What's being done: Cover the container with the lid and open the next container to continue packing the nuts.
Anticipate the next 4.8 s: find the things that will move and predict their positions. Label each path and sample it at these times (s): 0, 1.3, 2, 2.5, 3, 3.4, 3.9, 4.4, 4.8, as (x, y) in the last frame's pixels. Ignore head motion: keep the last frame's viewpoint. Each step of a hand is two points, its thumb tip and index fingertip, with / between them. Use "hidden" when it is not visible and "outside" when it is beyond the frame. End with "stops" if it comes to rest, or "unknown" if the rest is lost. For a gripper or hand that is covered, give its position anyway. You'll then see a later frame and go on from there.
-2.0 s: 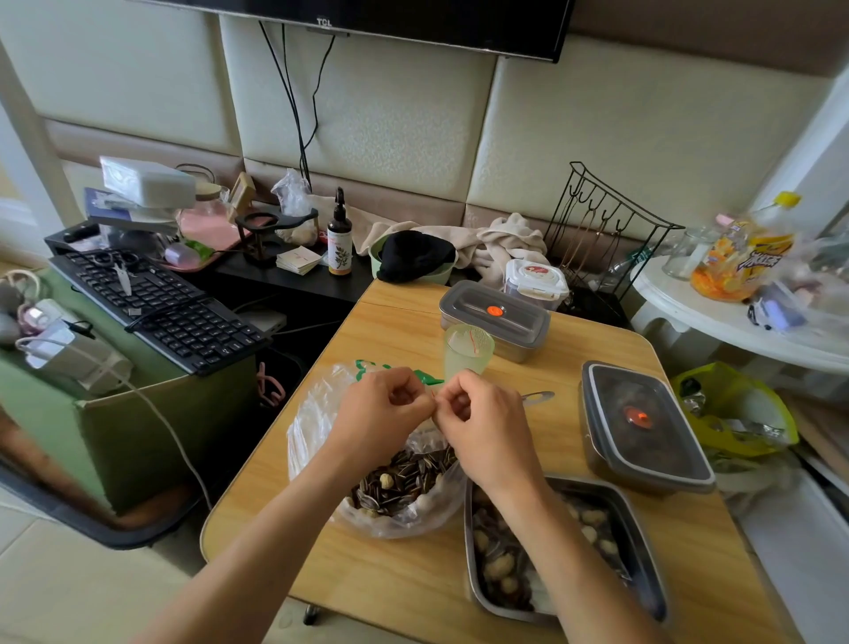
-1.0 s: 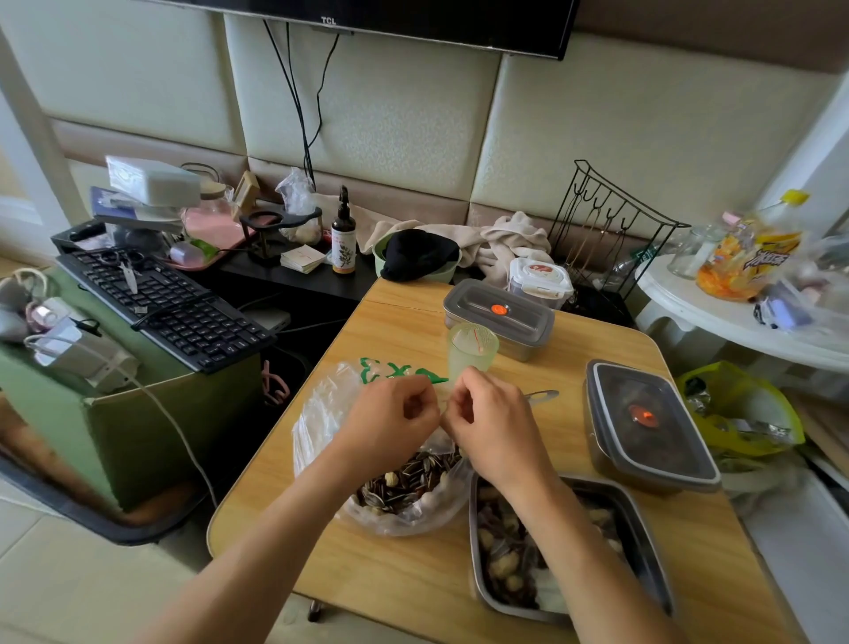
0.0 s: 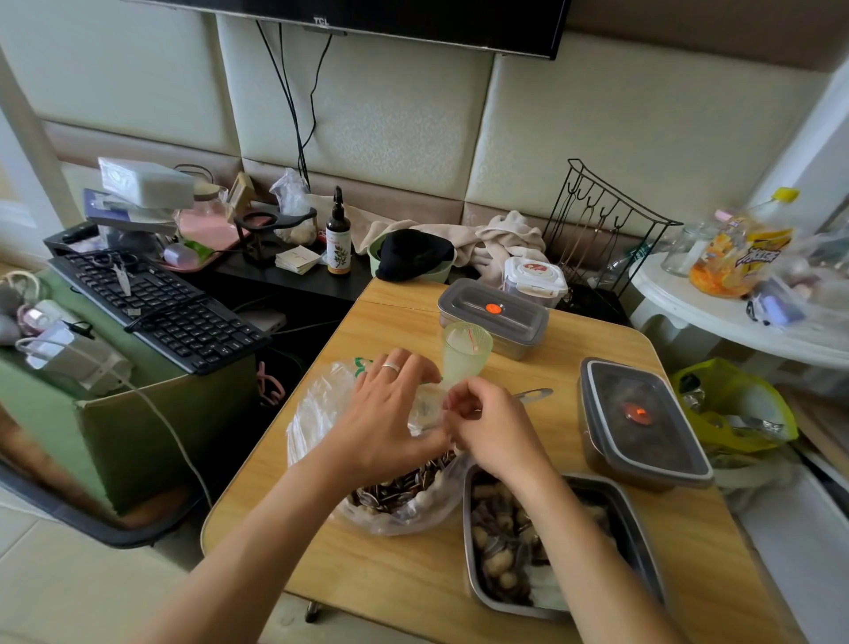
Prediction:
small clear zip bag: (428, 409) (388, 397) (333, 393) (338, 385) (339, 382) (386, 401) (405, 411) (419, 424) (415, 407)
long metal spoon: (523, 397) (523, 397) (453, 393) (443, 403) (478, 401) (509, 383) (529, 373) (522, 372) (472, 376)
large plastic bag of nuts and seeds: (394, 485) (394, 485) (383, 463) (391, 461) (393, 461) (399, 467) (403, 479) stops
left hand: (448, 425)/(437, 385) (409, 402)/(388, 378) (343, 399)/(334, 410) (347, 379)/(336, 396) (352, 388)/(333, 387) (401, 416)/(376, 382) (413, 421)/(393, 403) (441, 419)/(410, 409) (439, 401)/(406, 399)
right hand: (445, 414)/(444, 410) (523, 422)/(514, 417) (482, 352)/(469, 366) (457, 358)/(454, 400) (512, 368)/(494, 389) (552, 348)/(528, 366) (582, 338)/(553, 352) (563, 334)/(537, 356) (497, 353)/(481, 362)

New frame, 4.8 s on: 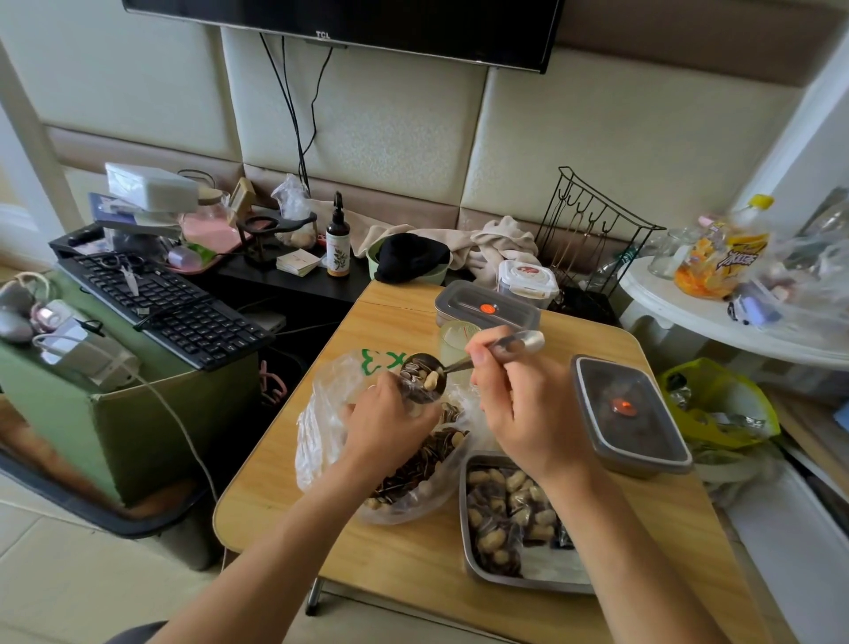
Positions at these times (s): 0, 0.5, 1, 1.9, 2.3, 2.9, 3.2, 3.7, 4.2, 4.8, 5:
small clear zip bag: (414, 400) (413, 398) (414, 398) (331, 378) (339, 412) (333, 377) (373, 381) (406, 402) stops
long metal spoon: (467, 364) (465, 355) (470, 356) (452, 391) (416, 395) (466, 393) (486, 386) (530, 361) (468, 360) (459, 350) (457, 356)
large plastic bag of nuts and seeds: (402, 465) (402, 465) (402, 465) (391, 449) (385, 454) (390, 451) (398, 453) (401, 465) stops
left hand: (436, 394)/(405, 392) (437, 388)/(404, 384) (441, 388)/(411, 385) (314, 362)/(319, 376) (321, 390)/(334, 404) (338, 367)/(346, 394) (379, 369)/(366, 373) (416, 403)/(400, 409) (434, 404)/(404, 404) (428, 389)/(399, 390) (429, 391)/(402, 389)
right hand: (490, 343)/(475, 353) (492, 341)/(481, 349) (500, 343)/(488, 350) (462, 351)/(460, 381) (419, 360)/(418, 374) (494, 359)/(477, 382) (520, 349)/(501, 370) (585, 330)/(556, 344) (493, 334)/(478, 352) (490, 339)/(478, 354) (487, 340)/(474, 353)

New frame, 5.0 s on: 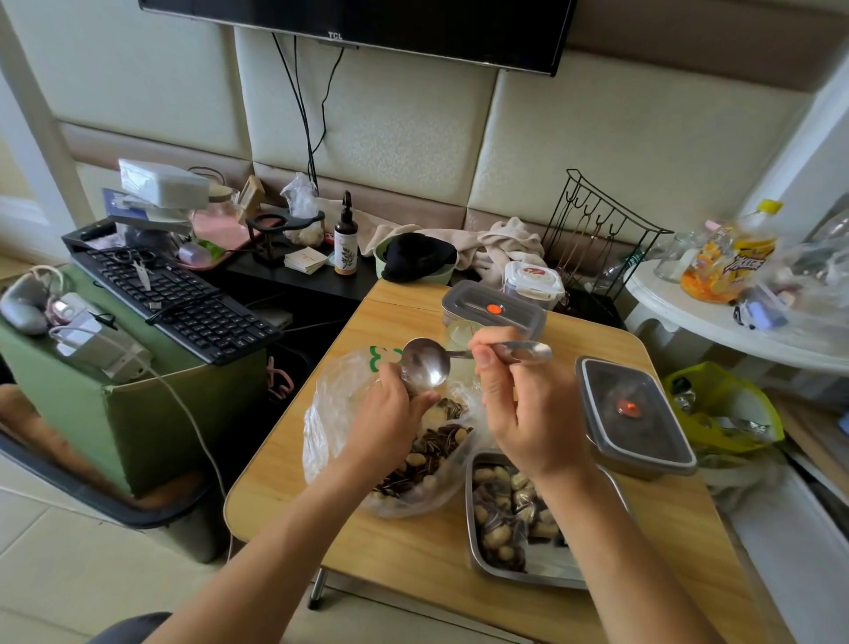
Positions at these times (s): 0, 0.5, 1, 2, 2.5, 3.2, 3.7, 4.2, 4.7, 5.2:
small clear zip bag: (414, 393) (340, 360) (339, 418) (355, 371) (406, 395) (421, 402) (415, 397) (412, 387) stops
long metal spoon: (467, 353) (472, 371) (425, 370) (495, 383) (525, 355) (532, 368) (520, 350) (456, 354) (471, 348) (480, 346)
large plastic bag of nuts and seeds: (409, 462) (395, 445) (388, 444) (402, 448) (412, 454) (399, 459) stops
left hand: (436, 388)/(409, 386) (336, 338)/(349, 364) (341, 386)/(344, 403) (363, 351)/(354, 364) (428, 398)/(403, 393) (444, 406)/(428, 412) (433, 401)/(409, 401) (434, 384)/(409, 388) (434, 383)/(410, 382) (437, 383)/(413, 378)
right hand: (498, 338)/(483, 351) (493, 343)/(481, 366) (438, 352)/(436, 357) (534, 351)/(511, 368) (577, 329)/(548, 341) (580, 340)/(549, 355) (568, 326)/(538, 340) (482, 342)/(468, 353) (502, 341)/(487, 357) (508, 340)/(493, 367)

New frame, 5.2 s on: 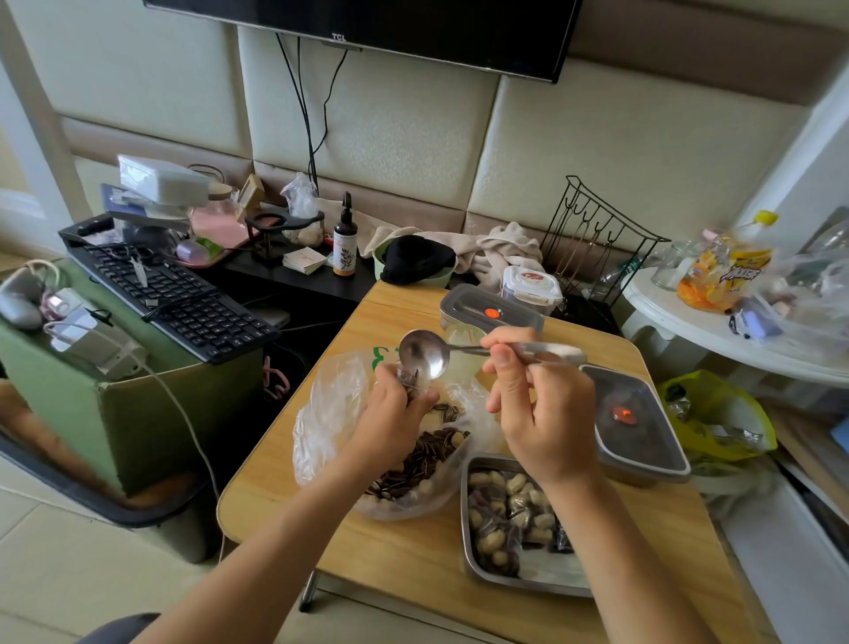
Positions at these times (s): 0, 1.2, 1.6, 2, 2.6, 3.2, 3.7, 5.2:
small clear zip bag: (413, 388) (416, 394) (420, 403) (421, 416) (425, 417) stops
long metal spoon: (479, 351) (463, 406) (542, 400) stops
left hand: (434, 386)/(410, 381) (442, 396)/(419, 386) (441, 408)/(413, 384) (427, 390)/(424, 393) (434, 380)/(437, 385) (426, 384)/(433, 392) stops
right hand: (506, 345)/(491, 371) (478, 375)/(467, 398) (435, 391)/(436, 397) (446, 394)/(443, 396) (448, 375)/(445, 381) (444, 391)/(440, 391) (445, 391)/(443, 393) (432, 384)/(436, 384)

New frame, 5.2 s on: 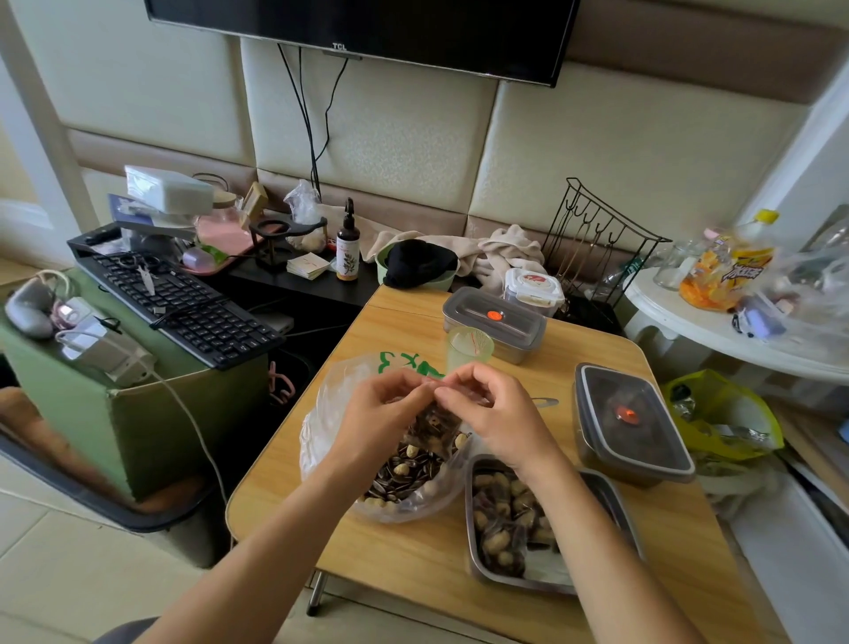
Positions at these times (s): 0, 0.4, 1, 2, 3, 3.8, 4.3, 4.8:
left hand: (431, 383)/(436, 393) (428, 385)/(433, 395) (428, 386)/(433, 401) (437, 388)/(437, 393) (433, 385)/(437, 390) (434, 388)/(436, 391) (427, 383)/(434, 390) (454, 420)/(422, 365)
right hand: (436, 387)/(440, 387) (441, 391)/(442, 395) (443, 391)/(443, 399) (448, 390)/(446, 398) (447, 389)/(450, 399) (449, 385)/(451, 392) (454, 382)/(455, 393) (466, 373)/(468, 379)

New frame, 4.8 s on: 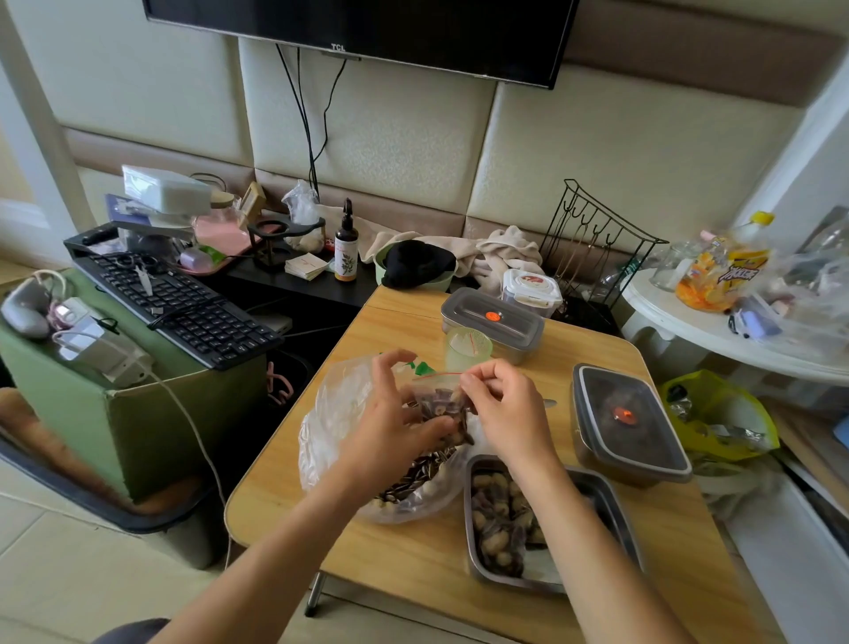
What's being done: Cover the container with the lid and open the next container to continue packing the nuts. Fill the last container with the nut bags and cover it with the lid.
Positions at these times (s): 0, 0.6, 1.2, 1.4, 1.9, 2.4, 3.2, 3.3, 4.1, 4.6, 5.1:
small clear zip bag: (440, 412) (436, 409) (542, 534) (552, 533) (556, 539) (550, 538) hidden hidden hidden hidden hidden
gray lid with orange valve: (629, 418) (629, 418) (629, 418) (629, 418) (629, 418) (624, 418) (554, 483) (552, 496) (537, 511) stops
left hand: (453, 421)/(421, 366) (439, 429)/(431, 387) (561, 541)/(546, 516) (562, 542)/(550, 506) (558, 539)/(539, 514) (560, 541)/(541, 516) (484, 430)/(491, 440) (488, 454)/(485, 440) (490, 460)/(479, 454) (498, 466)/(483, 461) (499, 459)/(479, 457)
right hand: (465, 374)/(467, 379) (453, 418)/(444, 402) (561, 540)/(559, 528) (564, 538)/(564, 531) (574, 496)/(575, 505) (685, 457)/(677, 477) (667, 531)/(643, 530) (649, 518)/(641, 527) (605, 474)/(612, 486) (607, 464)/(606, 480) (559, 469)/(603, 483)

